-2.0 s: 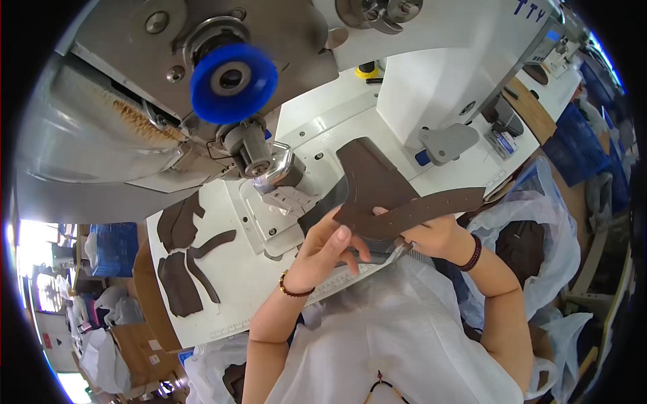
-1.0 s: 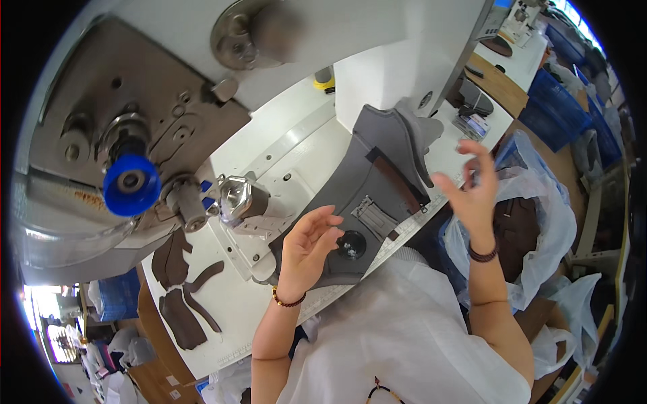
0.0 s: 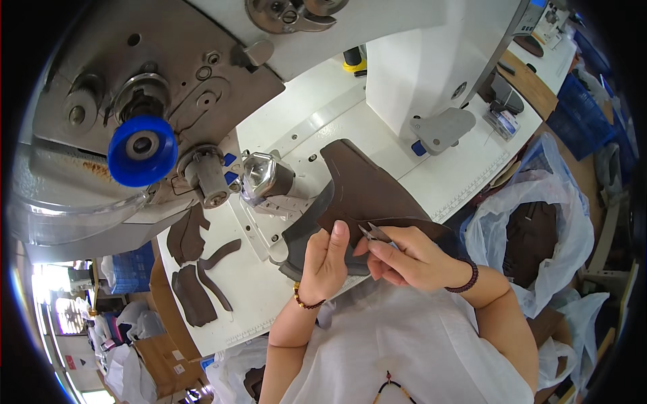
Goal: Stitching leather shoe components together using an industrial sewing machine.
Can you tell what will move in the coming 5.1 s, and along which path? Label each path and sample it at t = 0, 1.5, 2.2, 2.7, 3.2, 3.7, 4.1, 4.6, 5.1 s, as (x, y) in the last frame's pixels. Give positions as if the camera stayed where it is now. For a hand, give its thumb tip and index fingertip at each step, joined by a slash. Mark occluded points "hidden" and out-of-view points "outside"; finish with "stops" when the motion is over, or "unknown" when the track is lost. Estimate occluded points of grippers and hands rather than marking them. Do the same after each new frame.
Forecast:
brown leather shoe upper with strap and grey lining: (366, 202) (357, 201) (349, 200) (357, 201) (363, 202) (362, 201) (358, 200) stops
small metal thread snips: (379, 236) (416, 194) (351, 220) (396, 267) (387, 234) (396, 233) (418, 226) (410, 208) (386, 223)
left hand: (335, 222)/(351, 250) (360, 226)/(369, 227) (355, 240)/(350, 223) (344, 228)/(344, 217) (349, 231)/(347, 217) (350, 231)/(348, 215) (345, 224)/(343, 210) (349, 230)/(345, 217) (343, 235)/(344, 223)
right hand: (375, 244)/(364, 259) (379, 203)/(380, 204) (367, 232)/(364, 206) (402, 282)/(385, 277) (393, 241)/(381, 252) (397, 235)/(380, 242) (390, 244)/(383, 200) (387, 214)/(388, 197) (375, 228)/(373, 220)

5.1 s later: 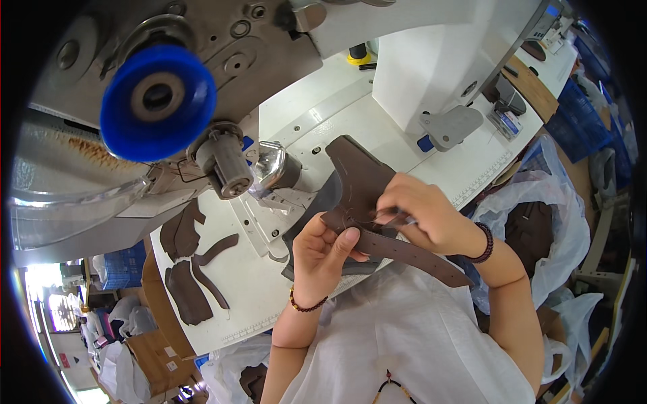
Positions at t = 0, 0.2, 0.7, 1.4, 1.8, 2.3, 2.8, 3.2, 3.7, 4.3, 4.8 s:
brown leather shoe upper with strap and grey lining: (367, 197) (368, 198) (359, 202) (354, 203) (362, 209) (353, 215) (346, 213) (342, 215) (350, 217) (362, 202) (369, 206)
small metal thread snips: (398, 218) (455, 165) (405, 215) (377, 216) (420, 145) (367, 208) (393, 218) (392, 243) (419, 202) (416, 183) (414, 169)
left hand: (353, 231)/(354, 218) (350, 232)/(352, 219) (356, 236)/(353, 220) (350, 246)/(347, 229) (350, 247)/(348, 229) (349, 255)/(349, 234) (321, 259)/(326, 239) (319, 264)/(322, 245) (320, 261)/(323, 246) (333, 243)/(333, 204) (374, 172)/(365, 163)
right hand: (387, 223)/(385, 216) (423, 170)/(425, 167) (381, 221)/(376, 203) (378, 232)/(382, 203) (412, 168)/(416, 124) (355, 234)/(326, 198) (383, 252)/(352, 196) (372, 261)/(364, 255) (390, 220)/(386, 208) (382, 205)/(378, 186) (386, 172)/(379, 162)

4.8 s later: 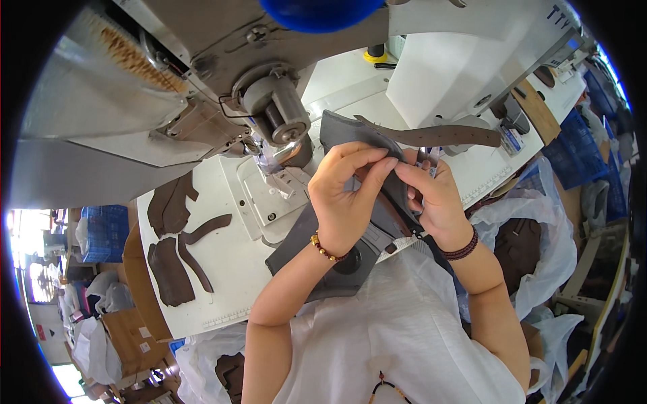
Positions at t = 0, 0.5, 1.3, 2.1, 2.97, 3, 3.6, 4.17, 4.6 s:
brown leather shoe upper with strap and grey lining: (379, 197) (383, 193) (360, 202) (346, 248) (347, 196) (347, 196) (351, 188) stops
small metal thread snips: (427, 167) (419, 189) (406, 210) (430, 167) stops
left hand: (389, 164)/(382, 153) (376, 165)/(372, 157) (314, 176)/(342, 159) (310, 244)/(329, 218) (270, 177)/(257, 160) (271, 175)/(257, 158) (274, 175)/(254, 160) (274, 172)/(254, 157) (272, 170)/(254, 157)
right hand: (400, 166)/(393, 156) (386, 184)/(387, 170) (371, 206)/(368, 177) (404, 193)/(408, 146) (337, 130)/(330, 105) (338, 128)/(330, 102) (333, 117)/(323, 91) (329, 118)/(319, 90) (328, 115)/(320, 92)

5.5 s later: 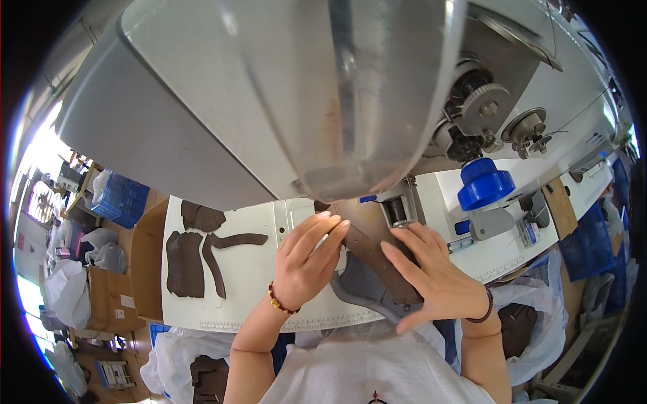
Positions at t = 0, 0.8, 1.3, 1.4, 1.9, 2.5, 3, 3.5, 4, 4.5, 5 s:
brown leather shoe upper with strap and grey lining: (378, 252) (377, 250) (386, 251) (385, 251) (385, 249) (377, 251) (373, 252) (376, 253) (378, 250) (371, 251) (365, 249)
right hand: (402, 324)/(388, 246) (412, 285)/(392, 260) (434, 271)/(403, 246) (434, 271)/(402, 244) (426, 269)/(399, 245) (415, 275)/(393, 251) (407, 281)/(390, 270) (402, 280)/(393, 274) (408, 284)/(399, 277) (394, 291)/(386, 282) (354, 309)/(348, 287)

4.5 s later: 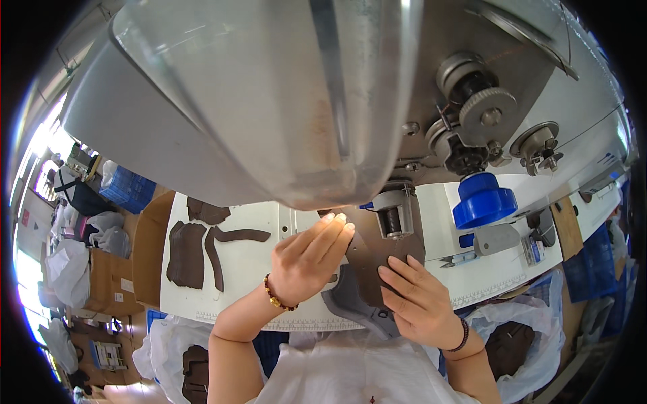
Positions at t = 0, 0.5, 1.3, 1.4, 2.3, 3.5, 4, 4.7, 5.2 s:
brown leather shoe upper with strap and grey lining: (370, 258) (364, 256) (365, 269) (366, 269) (367, 264) (359, 260) (360, 244) (355, 241) (354, 240)
left hand: (331, 242)/(345, 229) (320, 238)/(336, 225) (318, 251)/(331, 240) (321, 249)/(331, 239) (325, 245)/(337, 237) (322, 240)/(331, 223) (319, 252)/(333, 241) (319, 247)/(330, 241) (317, 234)/(331, 222)
right hand: (390, 300)/(382, 290) (348, 315)/(344, 292) (400, 223)/(395, 207) (401, 222)/(396, 207) (400, 220)/(399, 207) (354, 305)/(377, 238) (370, 286)/(358, 262) (363, 284)/(355, 262) (379, 263)/(355, 235)

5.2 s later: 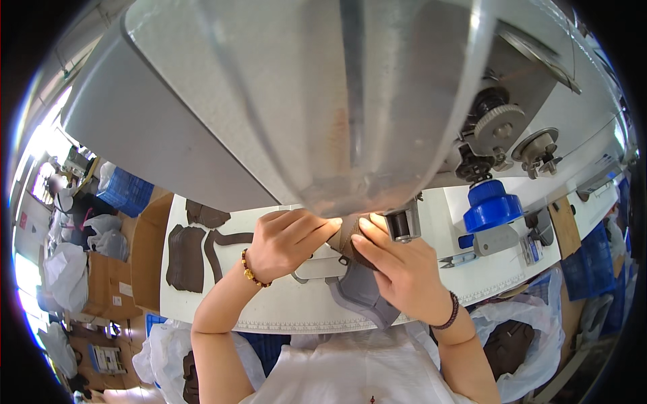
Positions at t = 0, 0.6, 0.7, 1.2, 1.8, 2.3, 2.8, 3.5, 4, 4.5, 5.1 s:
brown leather shoe upper with strap and grey lining: (356, 242) (360, 237) (360, 237) (358, 234) (366, 229) (361, 225) (360, 223) (380, 233) (358, 227) (358, 234) (358, 233)
left hand: (319, 236)/(333, 225) (323, 248)/(333, 237) (323, 249)/(334, 237) (326, 245)/(336, 238) (386, 284)/(375, 269) (385, 254)/(380, 261) (372, 248)/(378, 250) (399, 252)/(411, 271) (355, 268)/(366, 262) (329, 243)/(336, 234) (326, 246)/(334, 240)
right hand: (381, 265)/(358, 237) (373, 257)/(367, 237) (374, 256)/(366, 235) (376, 260)/(365, 238) (390, 268)/(398, 236) (387, 249)/(402, 247) (368, 249)/(375, 238) (409, 199)/(400, 183) (378, 265)/(369, 248) (375, 259)/(372, 247) (379, 264)/(372, 249)

